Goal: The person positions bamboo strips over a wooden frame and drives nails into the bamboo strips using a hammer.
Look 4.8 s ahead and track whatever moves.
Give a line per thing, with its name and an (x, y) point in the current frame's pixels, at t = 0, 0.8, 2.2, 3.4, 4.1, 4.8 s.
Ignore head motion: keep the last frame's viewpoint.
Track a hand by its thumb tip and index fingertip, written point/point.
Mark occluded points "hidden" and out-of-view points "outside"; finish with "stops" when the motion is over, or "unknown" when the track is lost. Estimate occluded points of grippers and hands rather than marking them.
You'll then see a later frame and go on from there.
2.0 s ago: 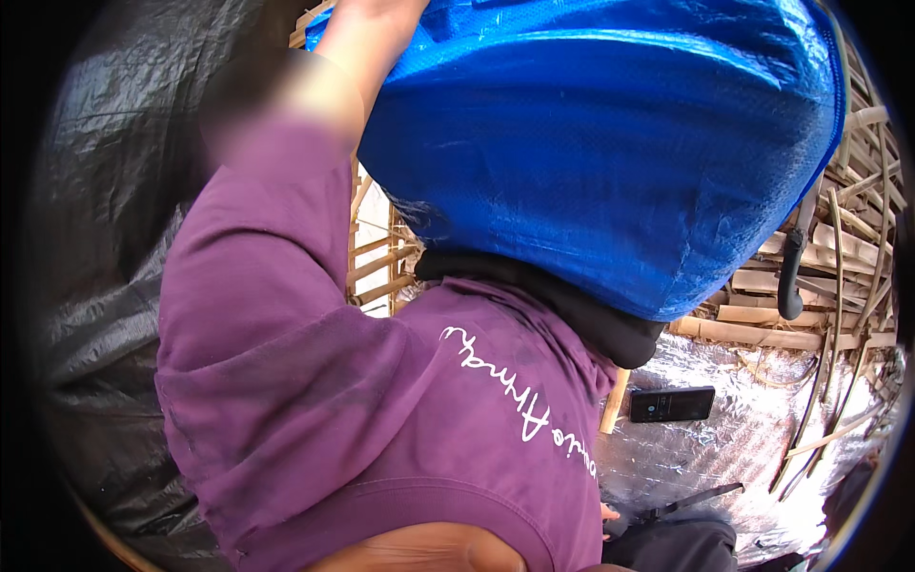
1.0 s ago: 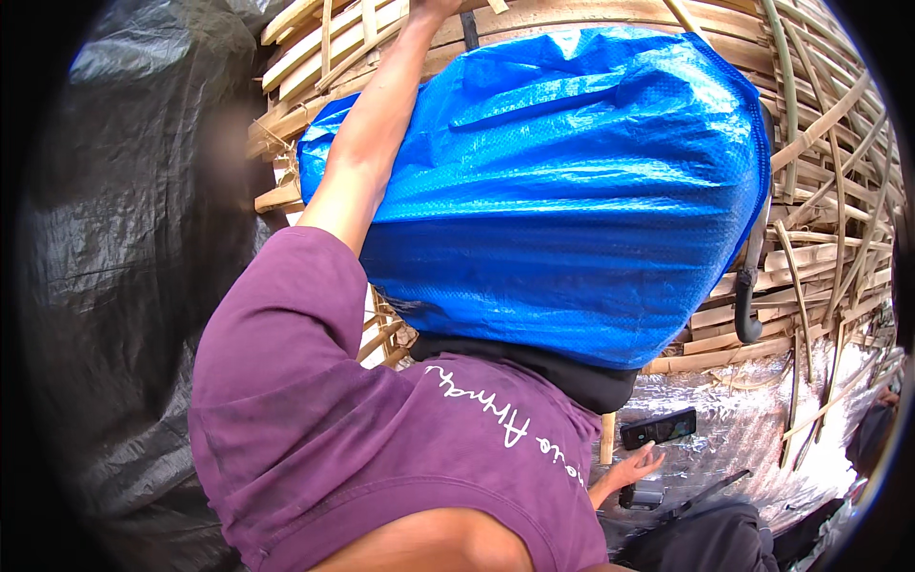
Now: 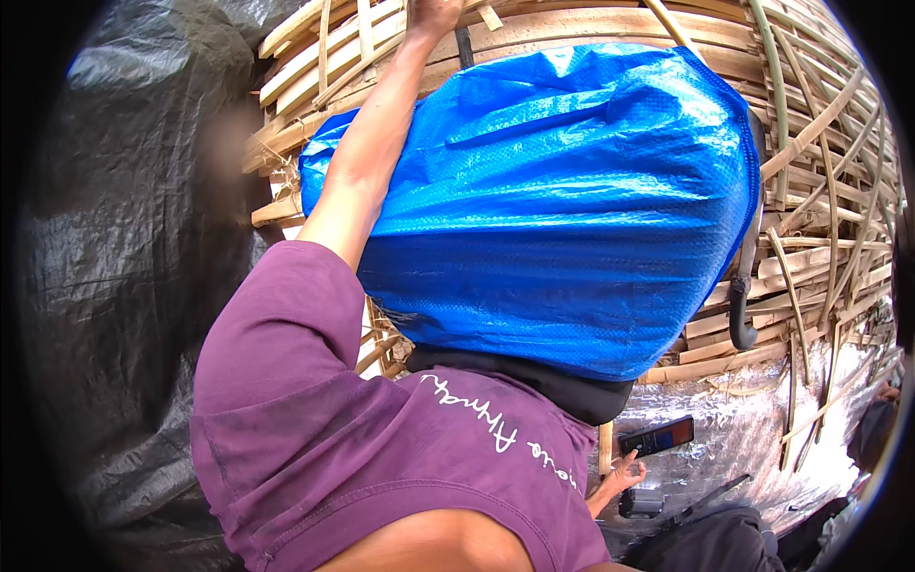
right hand: (633, 450)/(639, 462) (640, 454)/(640, 463) (681, 434)/(696, 442) (678, 448)/(693, 450) (669, 454)/(681, 450) (668, 456)/(681, 454)

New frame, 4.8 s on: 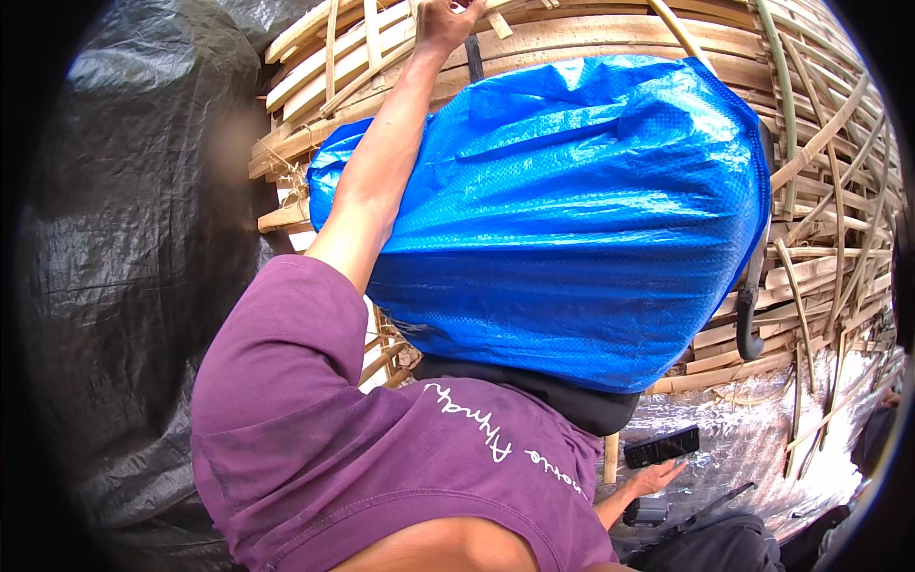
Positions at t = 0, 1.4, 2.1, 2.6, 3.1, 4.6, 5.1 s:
right hand: (673, 463)/(686, 461) (672, 465)/(682, 457) (671, 466)/(683, 460) (672, 467)/(683, 460) (669, 465)/(683, 457) (636, 455)/(679, 454) (653, 447)/(678, 455)

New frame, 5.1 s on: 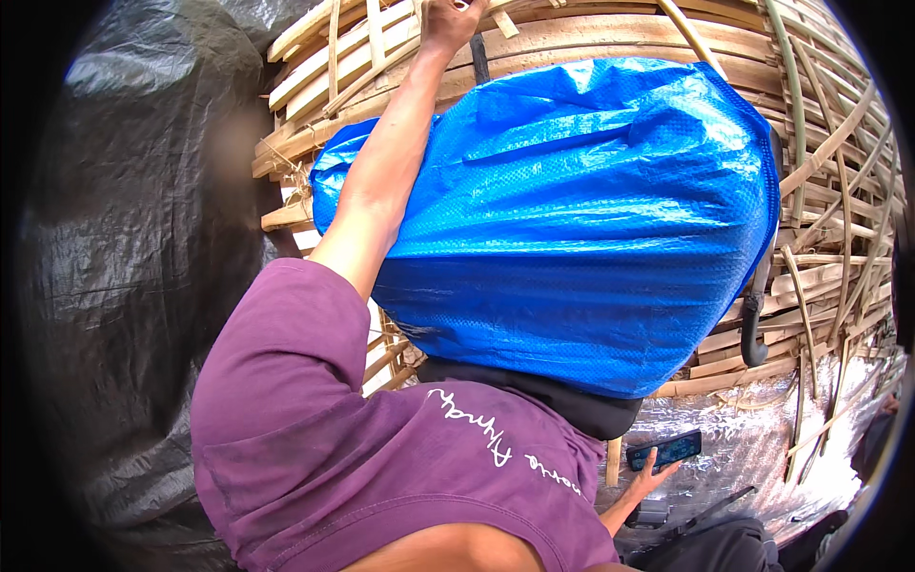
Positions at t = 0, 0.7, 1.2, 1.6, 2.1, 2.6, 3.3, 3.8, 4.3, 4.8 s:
right hand: (655, 449)/(680, 456) outside outside unknown

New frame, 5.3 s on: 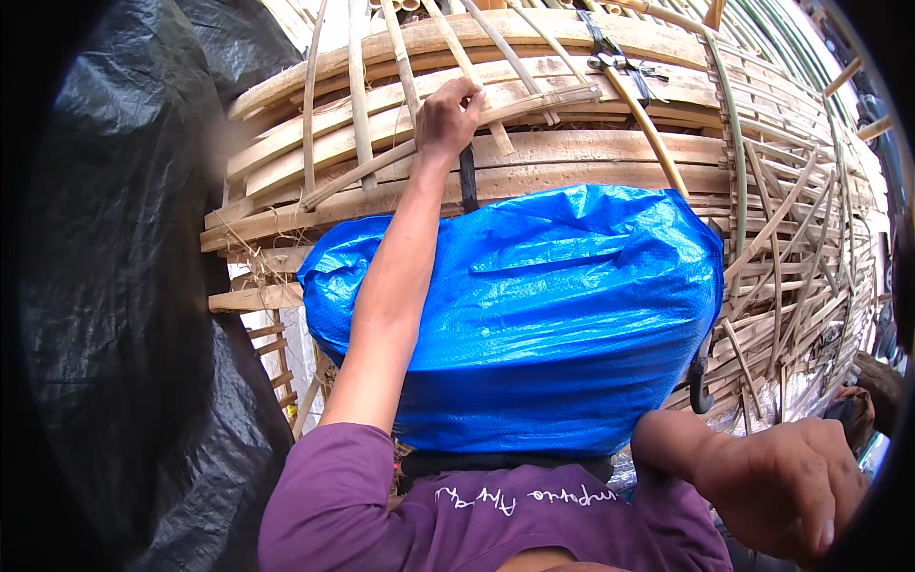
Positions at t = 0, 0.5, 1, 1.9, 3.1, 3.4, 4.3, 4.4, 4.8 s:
wooden-handled hammer: (642, 117) (642, 117) (631, 107) (628, 106) (570, 88) (569, 87) (540, 54) (521, 79) (518, 91)
long bamboo cross strip: (416, 144) (416, 144) (446, 133) (435, 100) (432, 104) stops
left hand: (479, 93)/(473, 95) (476, 89)/(469, 88) (484, 113)/(477, 113) (462, 96)/(453, 97) (476, 79)/(463, 79) (477, 81)/(466, 80) (480, 83)/(446, 53) stops

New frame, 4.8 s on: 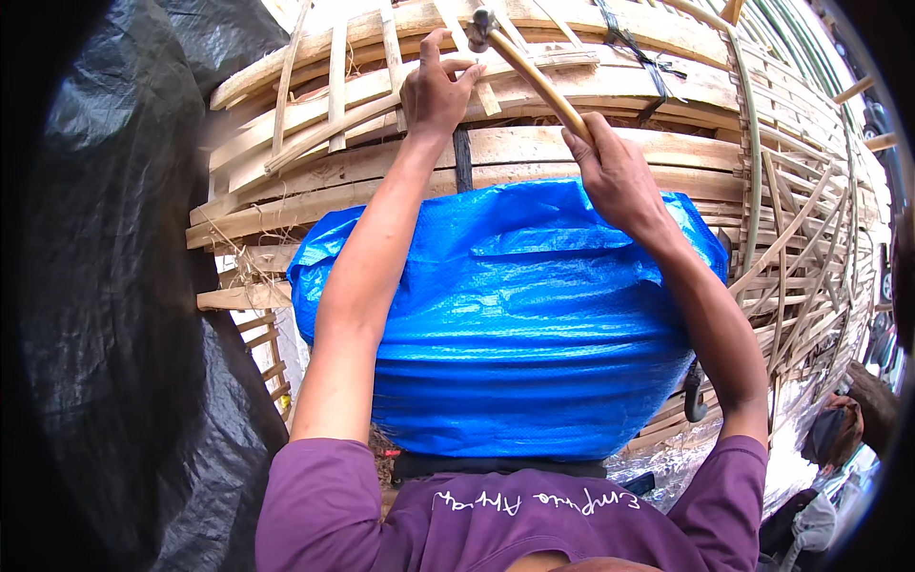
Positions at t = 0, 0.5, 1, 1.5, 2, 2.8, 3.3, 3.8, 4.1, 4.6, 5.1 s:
wooden-handled hammer: (532, 76) (573, 41) (527, 78) (552, 55) (594, 51) (601, 52) (591, 54) (592, 53) (592, 54) (591, 58) (580, 61)
long bamboo cross strip: (427, 86) (434, 83) (428, 86) (431, 86) (451, 77) (449, 71) (449, 71) (449, 71) (449, 71) (449, 71) (457, 75)
small metal nail: hidden hidden hidden hidden hidden (289, 143) (318, 197) (380, 237) (407, 202) hidden hidden
left hand: (481, 67)/(445, 35) (490, 62)/(452, 31) (484, 66)/(444, 35) (487, 65)/(445, 31) (473, 56)/(465, 46) (211, 169)/(235, 128) (251, 234)/(260, 183) (316, 276)/(321, 232) (351, 230)/(359, 193) (468, 68)/(465, 59) (474, 61)/(469, 57)
right hand: (568, 131)/(578, 129) (585, 106)/(597, 110) (565, 137)/(577, 137) (583, 118)/(592, 119) (614, 114)/(620, 116) (620, 114)/(621, 116) (612, 118)/(613, 122) (614, 117)/(612, 123) (612, 118)/(611, 121) (610, 116)/(608, 116) (602, 121)/(604, 121)

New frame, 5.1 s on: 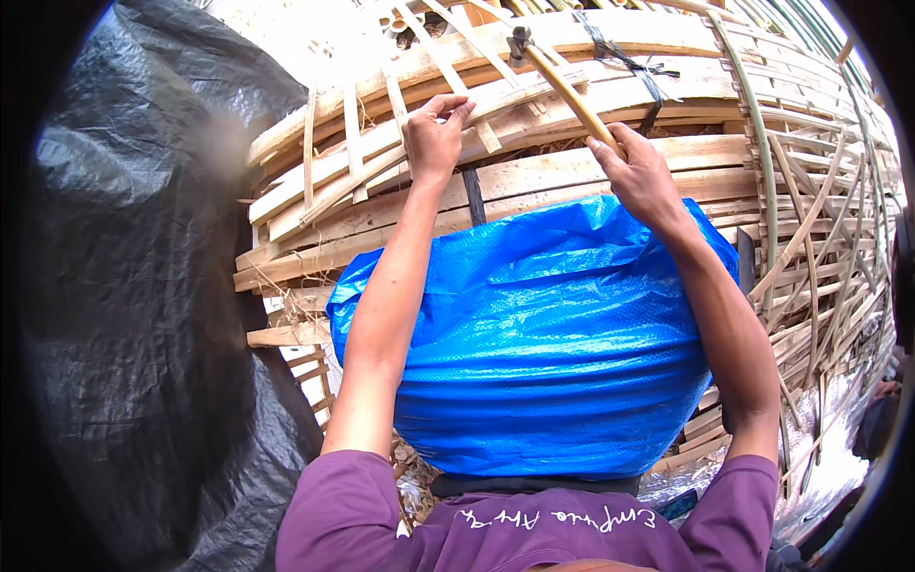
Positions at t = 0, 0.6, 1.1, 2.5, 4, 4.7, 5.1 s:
wooden-handled hammer: (562, 86) (556, 92) (534, 98) (533, 98) (526, 110) (550, 108) (534, 116)
right hand: (593, 141)/(598, 140) (588, 144)/(594, 144) (572, 151)/(579, 147) (562, 154)/(574, 155) (552, 154)/(567, 154) (558, 142)/(572, 143) (555, 157)/(570, 157)

